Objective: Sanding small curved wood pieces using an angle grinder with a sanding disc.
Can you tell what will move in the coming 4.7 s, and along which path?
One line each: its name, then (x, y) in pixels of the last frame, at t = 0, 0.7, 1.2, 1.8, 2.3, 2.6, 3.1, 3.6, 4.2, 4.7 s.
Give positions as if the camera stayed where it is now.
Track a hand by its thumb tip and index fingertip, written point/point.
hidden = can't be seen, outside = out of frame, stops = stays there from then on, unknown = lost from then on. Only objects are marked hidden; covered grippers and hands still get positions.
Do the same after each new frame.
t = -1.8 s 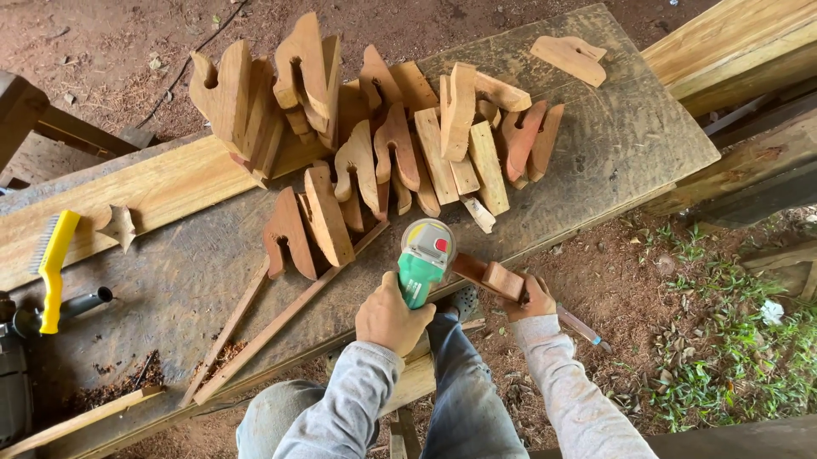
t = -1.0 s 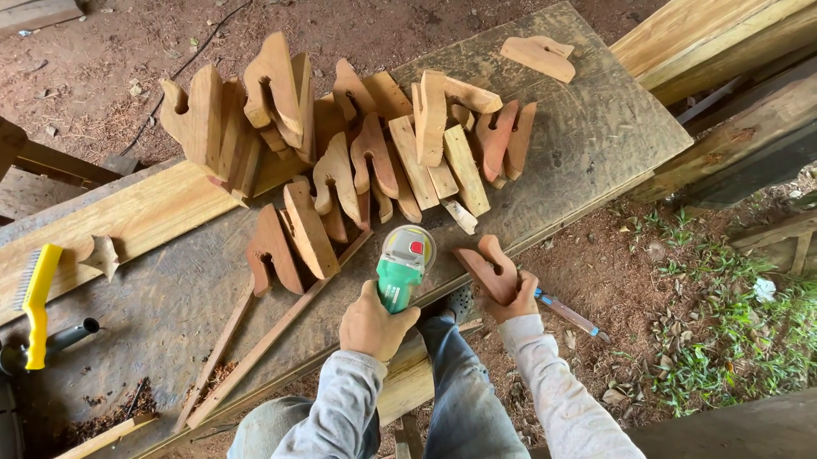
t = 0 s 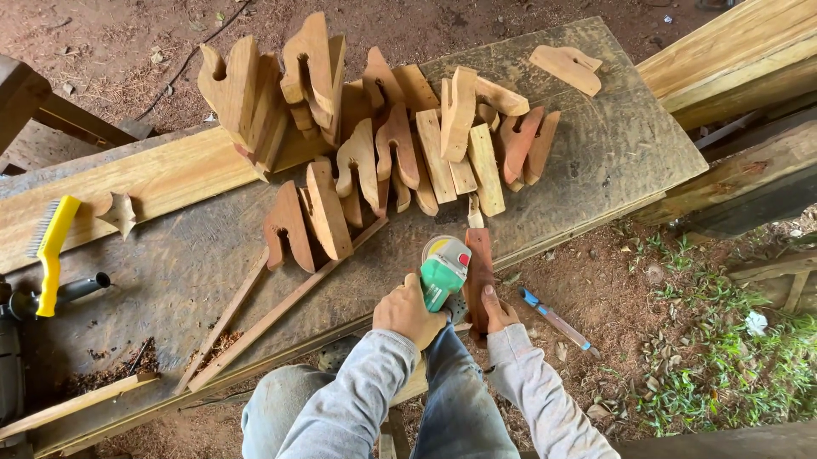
green angle grinder: (443, 270) (437, 257) (444, 265) (413, 246) (432, 267) (442, 271) (450, 275) (450, 278) (449, 277) (413, 250)
reddish-brown curved wood piece: (479, 278) (479, 277) (479, 276) (495, 275) (483, 251) (480, 252) (479, 253) (479, 255) (480, 253) (483, 265)
left hand: (441, 316)/(415, 296) (437, 306)/(413, 288) (440, 309)/(418, 293) (418, 292)/(392, 279) (431, 313)/(405, 295) (438, 319)/(412, 297) (442, 323)/(419, 299) (441, 325)/(419, 300) (439, 322)/(418, 292) (418, 297)/(389, 280)
right hand: (471, 282)/(481, 302) (493, 288)/(483, 306) (486, 282)/(484, 302) (509, 281)/(528, 293) (507, 207)/(503, 207) (501, 205)/(498, 205) (490, 206)/(490, 204) (490, 206)/(492, 206) (494, 212)/(494, 210) (496, 224)/(501, 219)

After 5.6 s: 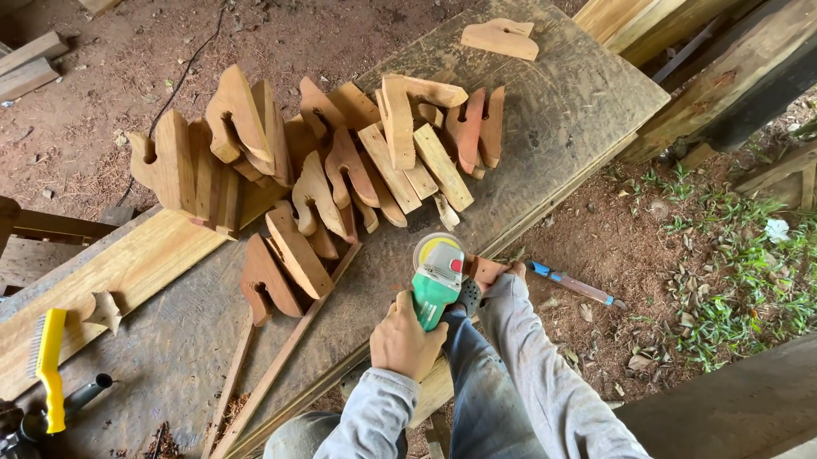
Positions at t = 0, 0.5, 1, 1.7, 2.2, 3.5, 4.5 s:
reddish-brown curved wood piece: (485, 272) (487, 276) (483, 284) (479, 285) (479, 288) (475, 294) (474, 302)
right hand: (516, 262)/(484, 266) (513, 273)/(481, 263) (496, 281)/(470, 265) (491, 271)/(481, 259) (504, 289)/(475, 271) (499, 286)/(486, 285) (494, 296)/(468, 281)

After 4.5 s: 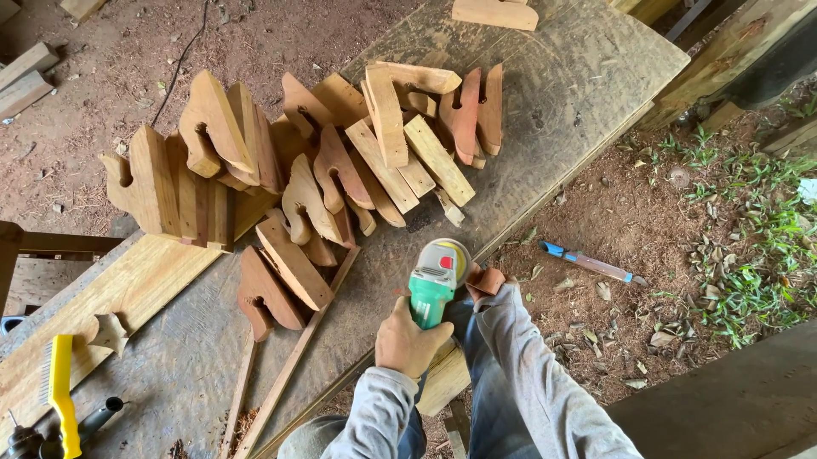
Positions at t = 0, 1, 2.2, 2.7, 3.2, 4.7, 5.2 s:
green angle grinder: (434, 279) (450, 279) (435, 277) (416, 266) (409, 270) (445, 277) (436, 275)
reddish-brown curved wood piece: (486, 280) (492, 277) (489, 277) (499, 274) (490, 269) (508, 227) (509, 227)
left hand: (443, 325)/(415, 308) (447, 327)/(422, 307) (445, 324)/(412, 303) (441, 311)/(410, 300) (433, 316)/(407, 308) (466, 335)/(429, 303) (455, 336)/(423, 302)
right hand: (506, 273)/(479, 259) (521, 272)/(484, 265) (516, 275)/(484, 264) (495, 257)/(484, 261) (513, 254)/(498, 247) (483, 266)/(506, 224) (489, 261)/(518, 218)

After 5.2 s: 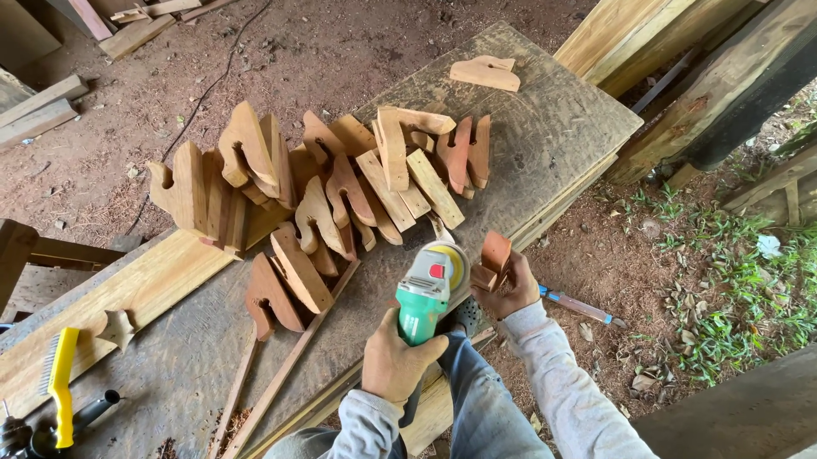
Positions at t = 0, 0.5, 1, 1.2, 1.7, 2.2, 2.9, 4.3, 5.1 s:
green angle grinder: (426, 291) (411, 285) (404, 287) (406, 285) (415, 287) (392, 280) (429, 297) (414, 289) (415, 287)
reddish-brown curved wood piece: (492, 260) (505, 261) (497, 286) (502, 290) (486, 297) (472, 311) (476, 297) (463, 291) (466, 293)
left hand: (441, 343)/(414, 316) (434, 331)/(410, 314) (425, 333)/(399, 317) (426, 333)/(398, 314) (428, 334)/(398, 314) (413, 325)/(385, 310) (440, 349)/(421, 328) (428, 336)/(399, 320) (432, 336)/(402, 316)
right hand: (474, 290)/(499, 252) (485, 296)/(509, 255) (510, 311)/(494, 269) (523, 306)/(495, 264) (493, 302)/(477, 276) (464, 320)/(465, 285) (488, 314)/(473, 294) (476, 317)/(477, 301) (477, 315)/(474, 295)

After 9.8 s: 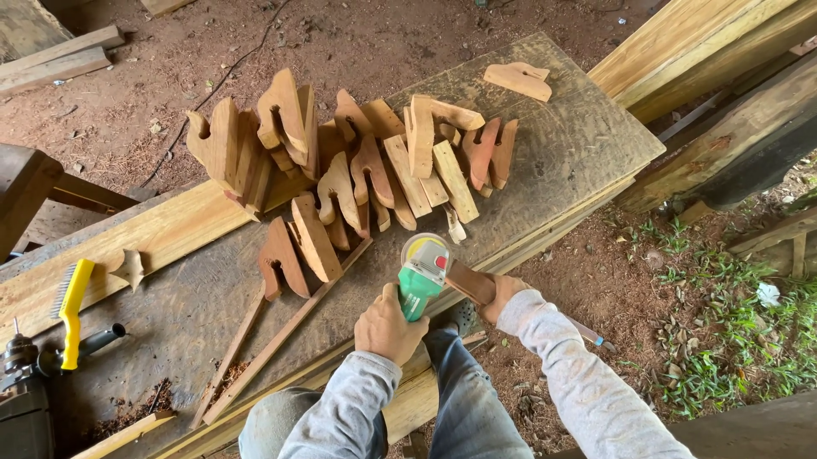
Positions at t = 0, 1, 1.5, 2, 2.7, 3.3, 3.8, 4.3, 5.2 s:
green angle grinder: (421, 274) (429, 273) (421, 274) (427, 276) (429, 275) (428, 276) (422, 270) (425, 275) (444, 279)
reddish-brown curved wood piece: (471, 283) (474, 285) (472, 287) (474, 289) (478, 286) (480, 289) (479, 289) (482, 292) (487, 293)
left hand: (426, 322)/(400, 300) (428, 321)/(405, 298) (428, 319)/(400, 298) (431, 319)/(406, 298) (434, 323)/(407, 298) (437, 317)/(412, 295) (436, 313)/(407, 294) (440, 311)/(419, 299) (452, 326)/(426, 299)

